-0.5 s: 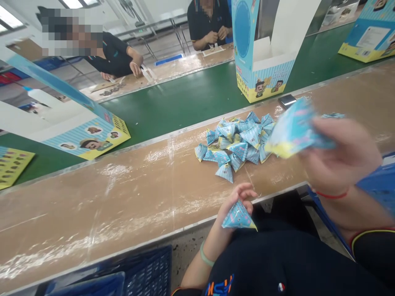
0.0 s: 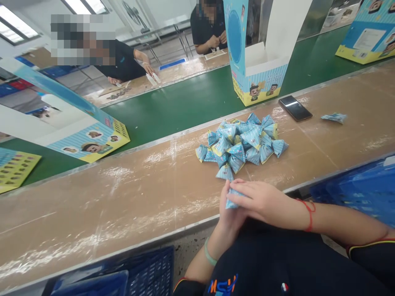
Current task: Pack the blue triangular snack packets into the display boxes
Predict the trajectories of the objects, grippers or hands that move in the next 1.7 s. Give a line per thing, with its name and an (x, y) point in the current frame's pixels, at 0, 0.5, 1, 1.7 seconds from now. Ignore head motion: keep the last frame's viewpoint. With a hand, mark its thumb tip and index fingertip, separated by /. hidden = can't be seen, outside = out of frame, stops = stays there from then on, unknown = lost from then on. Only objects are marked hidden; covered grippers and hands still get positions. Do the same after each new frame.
left hand: (229, 179)/(239, 183) (225, 196)/(232, 188) (192, 153)/(194, 151) (184, 157)/(184, 156)

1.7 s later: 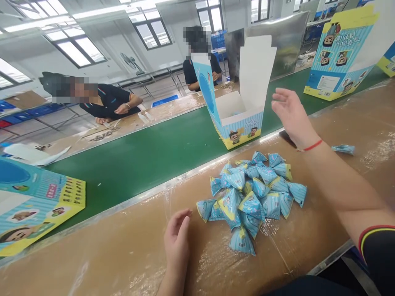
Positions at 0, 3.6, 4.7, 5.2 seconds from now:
blue triangular snack packet: hidden (284, 157) (286, 148) (375, 10)
left hand: (187, 217)/(186, 213) (209, 183)/(205, 181) stops
right hand: (271, 106)/(272, 91) (280, 167)/(276, 157) (279, 158)/(279, 145) (362, 17)/(374, 11)

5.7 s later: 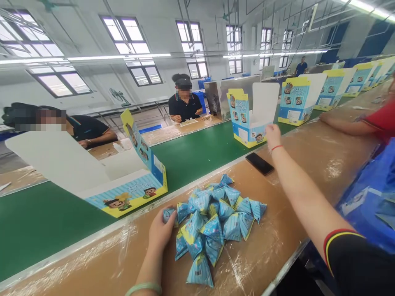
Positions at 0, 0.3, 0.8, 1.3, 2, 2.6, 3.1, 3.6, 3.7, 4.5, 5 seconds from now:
blue triangular snack packet: hidden hidden (227, 178) (231, 179) (235, 169) (234, 174) (235, 173) (239, 167) (240, 166) (239, 170) (240, 174)
right hand: (261, 125)/(261, 125) (226, 189)/(225, 180) (226, 190)/(221, 178) (232, 195)/(227, 182) (235, 173)/(234, 165) (229, 184)/(230, 176) (233, 181)/(230, 173) unknown

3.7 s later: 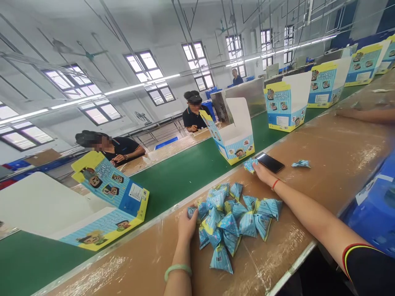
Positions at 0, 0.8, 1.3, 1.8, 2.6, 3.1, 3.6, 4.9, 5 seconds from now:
blue triangular snack packet: (251, 165) (249, 169) (251, 173) (251, 171) (252, 174) stops
right hand: (251, 164)/(249, 169) (247, 168)/(250, 173) (248, 170)/(251, 174) (249, 168)/(250, 173) (248, 174)/(249, 175) (249, 188)/(248, 178) (252, 186)/(250, 177) (252, 184)/(250, 173) (252, 184)/(250, 174)

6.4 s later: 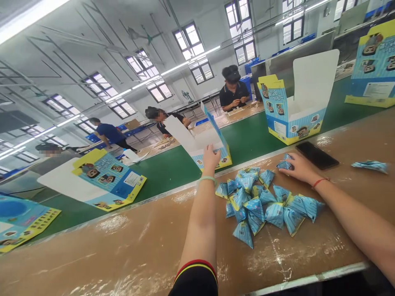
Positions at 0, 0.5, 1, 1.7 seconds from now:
blue and yellow display box: (207, 148) (187, 156) (191, 153) (187, 154)
left hand: (218, 151)/(213, 143) (218, 179)/(218, 168) (211, 167)/(206, 157) (220, 179)/(221, 178)

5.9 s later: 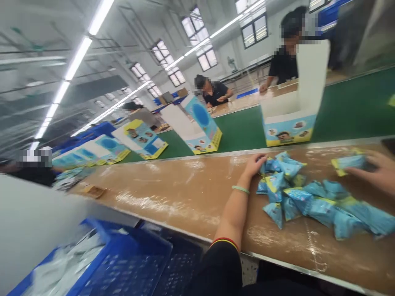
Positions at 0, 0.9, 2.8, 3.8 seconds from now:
blue and yellow display box: (290, 111) (277, 109) (251, 121) (251, 121)
left hand: (269, 158)/(270, 157) (272, 140)/(274, 136) (263, 157)/(264, 156) (261, 154)/(262, 154)

